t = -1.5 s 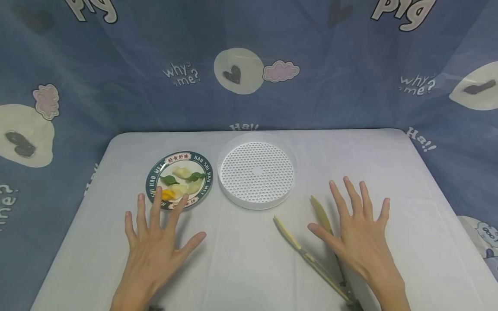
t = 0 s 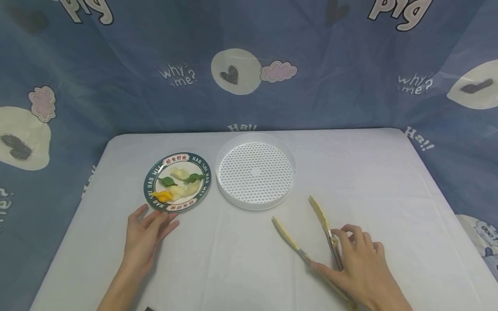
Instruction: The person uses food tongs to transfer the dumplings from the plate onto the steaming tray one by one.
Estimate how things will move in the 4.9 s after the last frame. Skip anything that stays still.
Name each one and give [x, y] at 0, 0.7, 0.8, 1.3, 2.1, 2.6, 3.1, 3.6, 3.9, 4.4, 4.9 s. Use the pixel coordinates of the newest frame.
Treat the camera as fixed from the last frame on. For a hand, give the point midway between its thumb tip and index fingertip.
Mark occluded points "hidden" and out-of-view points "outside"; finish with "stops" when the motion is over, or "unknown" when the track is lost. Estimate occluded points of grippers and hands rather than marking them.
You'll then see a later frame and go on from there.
yellow-tipped metal tongs: [321, 251] [319, 250] [319, 249] [322, 244] [322, 236] [319, 230] [300, 223] [279, 217] [270, 214] [246, 211] [229, 208]
right hand: [312, 247] [310, 249] [310, 249] [317, 244] [315, 239] [313, 232] [293, 228] [274, 222] [263, 217] [241, 215] [228, 213]

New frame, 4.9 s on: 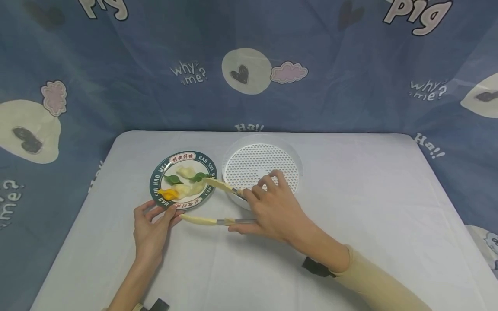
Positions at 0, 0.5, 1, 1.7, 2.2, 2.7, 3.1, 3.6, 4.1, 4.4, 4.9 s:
yellow-tipped metal tongs: [236, 208] [229, 201] [224, 194] [225, 194] [222, 194] [221, 195] [223, 196] [227, 193] [242, 182] [254, 177] [260, 173]
white dumpling: [197, 188] [197, 188] [197, 188] [197, 188] [197, 188] [196, 191] [196, 190] [199, 186] [213, 172] [224, 165] [232, 160]
right hand: [234, 213] [226, 205] [223, 198] [223, 199] [220, 199] [219, 200] [222, 201] [226, 200] [238, 188] [249, 183] [257, 181]

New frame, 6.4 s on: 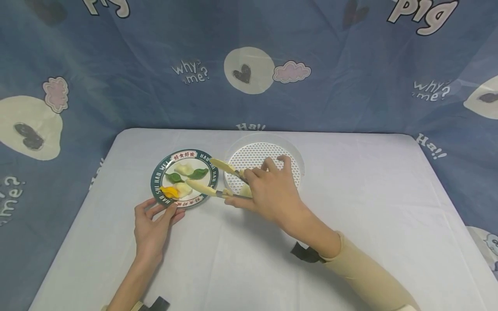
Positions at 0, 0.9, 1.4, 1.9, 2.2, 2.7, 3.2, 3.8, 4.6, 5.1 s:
yellow-tipped metal tongs: [233, 184] [214, 192] [214, 192] [208, 194] [208, 195] [208, 194] [211, 194] [217, 197] [221, 193] [235, 187]
white dumpling: [184, 188] [184, 188] [184, 188] [184, 188] [185, 186] [186, 185] [187, 186] [192, 187] [191, 181] [206, 173]
right hand: [230, 191] [212, 196] [211, 195] [206, 197] [206, 198] [207, 197] [209, 197] [214, 201] [218, 199] [232, 194]

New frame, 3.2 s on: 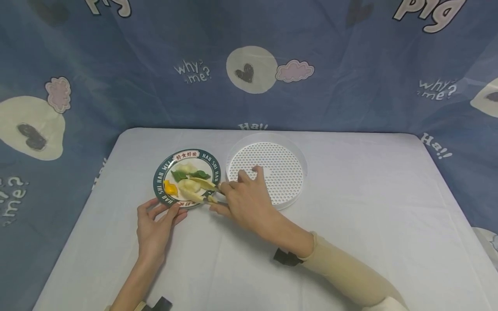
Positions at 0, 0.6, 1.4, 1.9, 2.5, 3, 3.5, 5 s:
yellow-tipped metal tongs: [213, 194] [220, 197] [223, 194] [238, 187] [259, 177] [263, 176] [263, 177] [236, 182]
white dumpling: [190, 186] [195, 188] [194, 182] [208, 174] [231, 159] [237, 158] [244, 155] [244, 155]
right hand: [211, 198] [217, 201] [221, 200] [235, 195] [256, 186] [262, 185] [258, 184] [232, 189]

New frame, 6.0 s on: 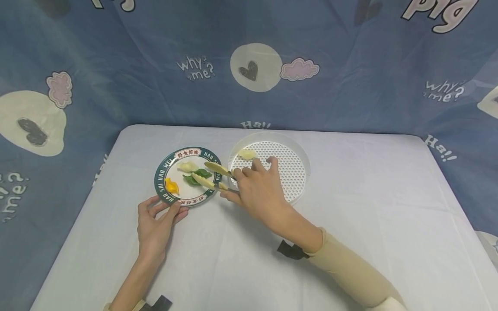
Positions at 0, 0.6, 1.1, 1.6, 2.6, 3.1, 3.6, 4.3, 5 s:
yellow-tipped metal tongs: [227, 181] [224, 180] [221, 181] [222, 181] [236, 179] [259, 174] [265, 172] [263, 172] [225, 186]
green dumpling: [203, 174] [203, 174] [203, 174] [204, 173] [212, 168] [235, 159] [241, 157] [240, 161] [240, 161]
right hand: [223, 186] [220, 183] [217, 183] [218, 184] [233, 186] [256, 181] [262, 180] [257, 178] [223, 193]

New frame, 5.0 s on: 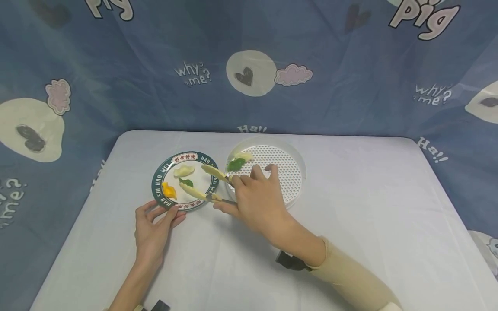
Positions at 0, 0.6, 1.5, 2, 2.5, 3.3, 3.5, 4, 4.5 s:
yellow-tipped metal tongs: [222, 188] [214, 192] [209, 194] [210, 195] [210, 194] [221, 191] [227, 191] [244, 187] [248, 188]
green dumpling: [188, 183] [188, 183] [188, 183] [188, 183] [189, 182] [199, 180] [204, 179] [222, 174] [225, 173]
right hand: [219, 196] [211, 200] [207, 199] [207, 199] [209, 198] [220, 195] [225, 196] [242, 195] [247, 196]

